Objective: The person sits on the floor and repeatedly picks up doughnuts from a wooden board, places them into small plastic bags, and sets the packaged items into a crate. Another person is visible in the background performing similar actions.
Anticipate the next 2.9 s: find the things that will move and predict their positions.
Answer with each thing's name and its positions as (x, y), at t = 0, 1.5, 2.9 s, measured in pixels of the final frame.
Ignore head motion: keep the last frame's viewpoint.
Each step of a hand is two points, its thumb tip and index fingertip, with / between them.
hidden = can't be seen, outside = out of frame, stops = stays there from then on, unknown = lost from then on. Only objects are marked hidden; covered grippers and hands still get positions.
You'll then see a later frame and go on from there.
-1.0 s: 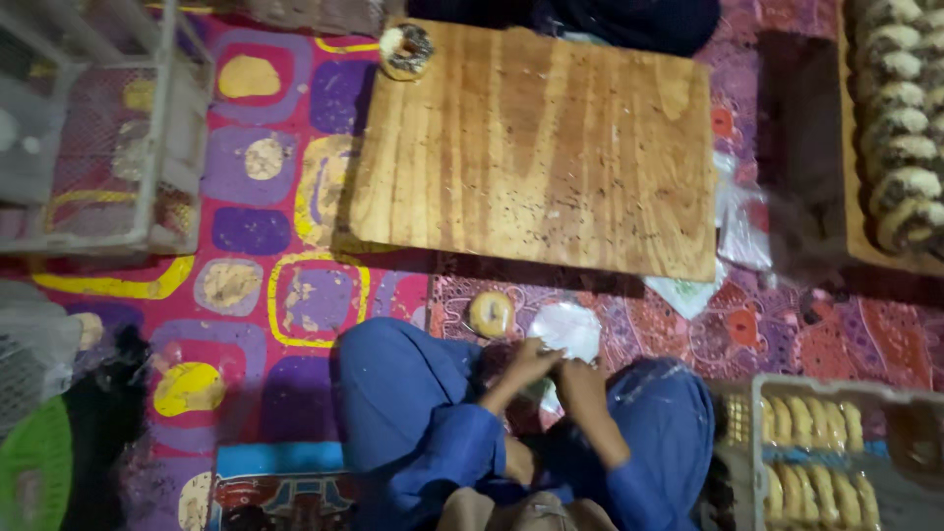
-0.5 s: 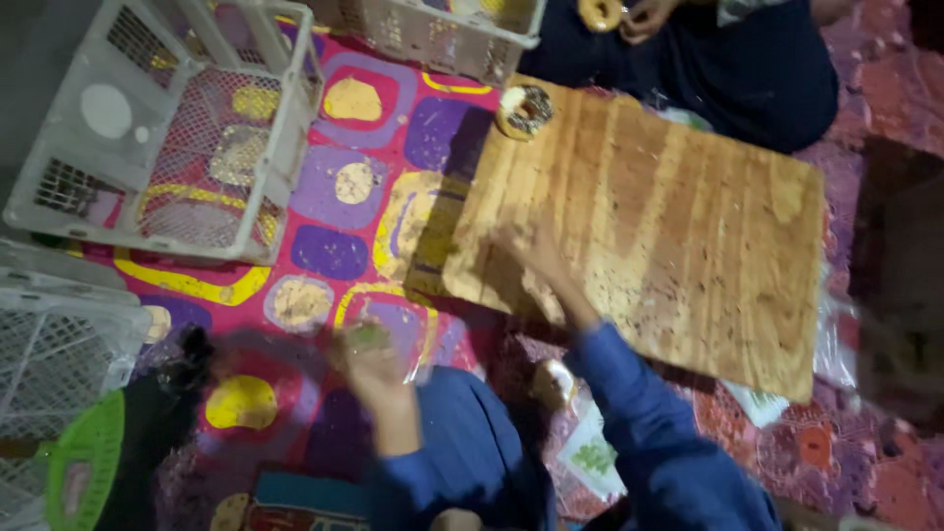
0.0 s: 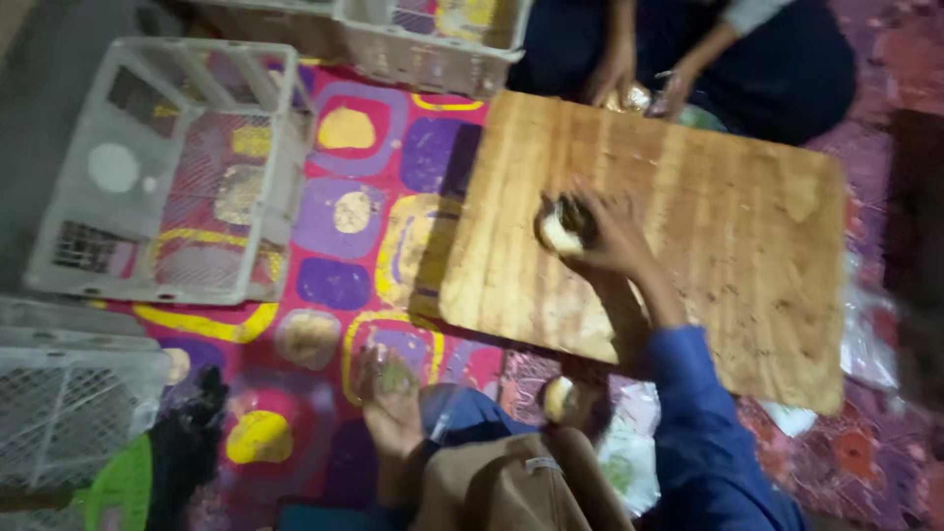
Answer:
chocolate sprinkle doughnut: (566, 224) (620, 486) outside
small clear plastic bag with green print: (391, 378) (606, 475) outside
left hand: (366, 383)/(365, 351) (567, 477)/(581, 427) outside
right hand: (568, 252)/(582, 188) outside outside

